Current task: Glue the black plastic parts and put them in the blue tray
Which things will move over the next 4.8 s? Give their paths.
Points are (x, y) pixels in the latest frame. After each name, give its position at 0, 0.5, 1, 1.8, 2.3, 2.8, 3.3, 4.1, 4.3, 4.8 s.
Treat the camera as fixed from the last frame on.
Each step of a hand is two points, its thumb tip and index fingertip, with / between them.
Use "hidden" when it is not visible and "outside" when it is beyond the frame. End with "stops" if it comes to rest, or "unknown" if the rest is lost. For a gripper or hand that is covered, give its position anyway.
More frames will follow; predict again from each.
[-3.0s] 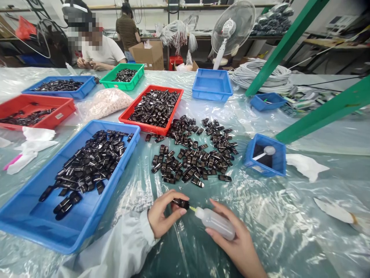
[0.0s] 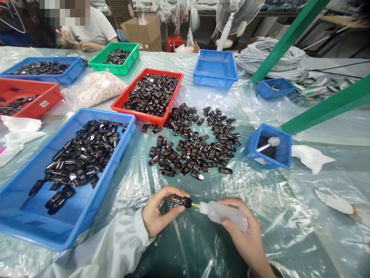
translucent glue bottle: (224, 215) (224, 214) (224, 214) (227, 190) stops
black plastic part: (182, 201) (181, 200) (180, 199) (163, 181) (168, 187) (169, 189) (170, 190) (170, 195) (169, 197) (170, 199)
left hand: (183, 206)/(184, 195) (183, 204)/(182, 197) (182, 203)/(182, 195) (169, 184)/(169, 174) (173, 191)/(174, 183) (174, 193)/(174, 185) (173, 195)/(174, 186) (175, 200)/(175, 191) (175, 203)/(176, 193) (177, 203)/(180, 196)
right hand: (220, 213)/(220, 205) (219, 212)/(220, 206) (220, 210)/(221, 205) (231, 204)/(242, 201) (180, 180)/(176, 184) (180, 188)/(181, 191) (180, 194)/(180, 194) (180, 196)/(181, 197) (180, 198)/(181, 197) (178, 199)/(180, 198)

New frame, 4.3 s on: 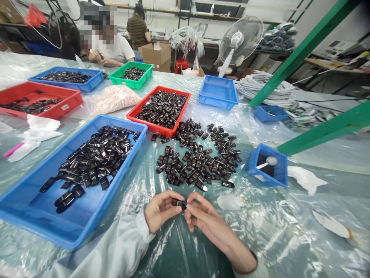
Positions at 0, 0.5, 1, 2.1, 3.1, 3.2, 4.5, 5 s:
translucent glue bottle: (231, 202) (231, 202) (231, 202) (230, 209) (210, 221) (210, 222) (216, 221) (217, 222)
black plastic part: hidden hidden hidden hidden (174, 196) (174, 197) (177, 208) (177, 210)
left hand: (184, 209)/(184, 200) (187, 209)/(188, 204) (150, 176)/(153, 162) (171, 182)/(169, 178) (176, 190)/(180, 195) (177, 190)/(180, 196) (184, 214)/(186, 206) (185, 215)/(186, 207)
right hand: (189, 204)/(189, 204) (188, 205)/(188, 206) (252, 216)/(272, 204) (232, 212)/(230, 203) (212, 219)/(203, 211) (211, 220)/(202, 211) (219, 214)/(211, 212) (219, 214)/(211, 215)

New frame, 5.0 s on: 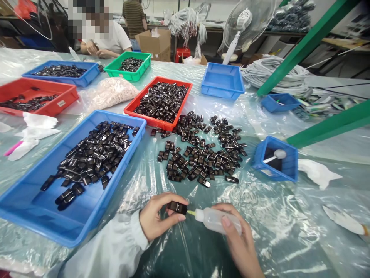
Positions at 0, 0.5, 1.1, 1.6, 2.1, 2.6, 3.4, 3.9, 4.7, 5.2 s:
translucent glue bottle: (220, 221) (219, 220) (221, 218) (223, 219) (224, 218) (226, 220) (237, 197) stops
black plastic part: (178, 208) (177, 206) (181, 202) (182, 202) (182, 204) (183, 206) (161, 175) (173, 185) (180, 201) (185, 214)
left hand: (186, 214)/(187, 205) (184, 213)/(186, 204) (175, 200)/(188, 200) (179, 202)/(184, 194) (180, 206)/(184, 198) (181, 206)/(187, 201) (161, 176)/(160, 171) (173, 188)/(173, 183) (177, 202)/(181, 196) (182, 215)/(187, 208)
right hand: (222, 212)/(213, 212) (221, 213)/(213, 210) (220, 213)/(214, 208) (226, 214)/(219, 209) (228, 214)/(219, 208) (227, 215)/(221, 211) (226, 199)/(230, 188) (249, 192)/(245, 187) (273, 209)/(275, 210) (198, 219)/(199, 221)

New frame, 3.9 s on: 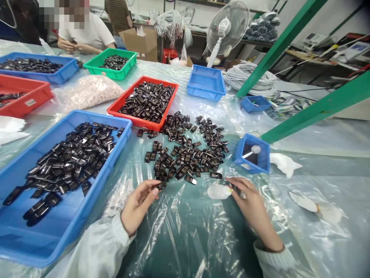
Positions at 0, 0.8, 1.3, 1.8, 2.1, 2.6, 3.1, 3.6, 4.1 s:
translucent glue bottle: (219, 192) (219, 192) (219, 192) (219, 192) (219, 192) (219, 192) (216, 196) (220, 197) (206, 213)
black plastic part: (160, 185) (167, 201) (172, 213) (172, 218) (172, 216) hidden hidden hidden hidden
black plastic part: hidden hidden hidden hidden hidden (164, 180) (163, 178) (169, 190) (169, 194)
left hand: (159, 189)/(160, 183) (164, 202)/(168, 196) (169, 215)/(174, 207) (170, 220)/(175, 212) (171, 219)/(177, 212) (81, 180)/(70, 159) (165, 181)/(167, 173) (169, 193)/(173, 188) (171, 194)/(175, 191)
right hand: (230, 186)/(227, 182) (249, 199)/(251, 200) (184, 217)/(185, 219) (183, 219)/(181, 214) (182, 218)/(177, 214) (247, 218)/(273, 211) (211, 204)/(218, 190) (213, 201)/(214, 189) (200, 214)/(200, 200)

